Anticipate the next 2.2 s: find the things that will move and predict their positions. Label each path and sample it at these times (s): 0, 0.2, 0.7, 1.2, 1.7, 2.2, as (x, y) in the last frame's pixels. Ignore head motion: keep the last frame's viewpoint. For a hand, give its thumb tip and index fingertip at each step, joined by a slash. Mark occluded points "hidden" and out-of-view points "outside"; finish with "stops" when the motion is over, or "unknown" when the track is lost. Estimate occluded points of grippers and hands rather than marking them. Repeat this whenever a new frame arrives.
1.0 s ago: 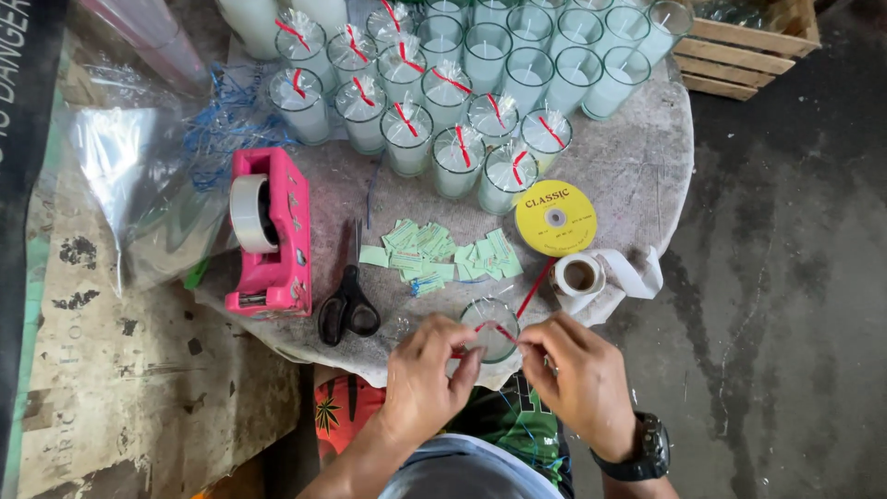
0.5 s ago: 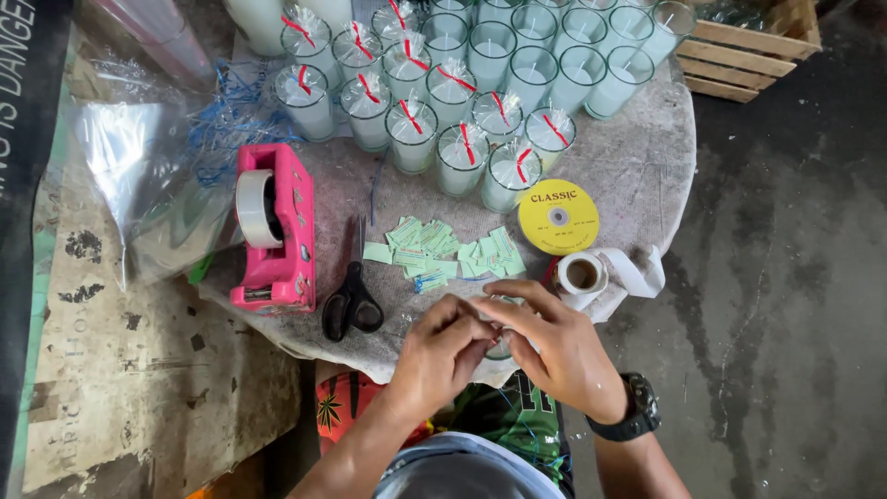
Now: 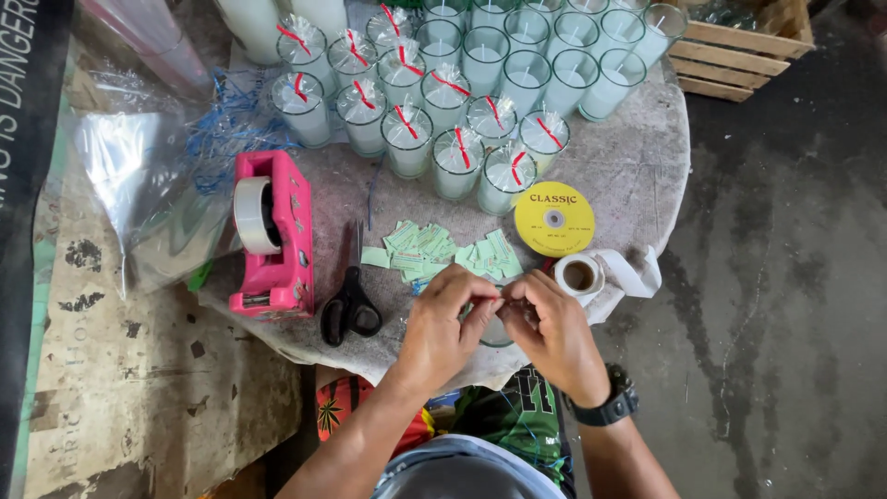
red ribbon: (500, 294) (497, 289) (497, 307) (493, 309) (488, 315) (483, 318)
left hand: (499, 299)/(492, 296) (498, 295)/(487, 294) (484, 302)/(482, 313) (479, 312)/(467, 313) (466, 342)/(456, 347) (471, 336)/(455, 342)
right hand: (507, 307)/(505, 308) (510, 306)/(506, 307) (514, 303)/(506, 305) (511, 306)/(512, 312) (514, 297)/(513, 292) (500, 304)/(499, 303)

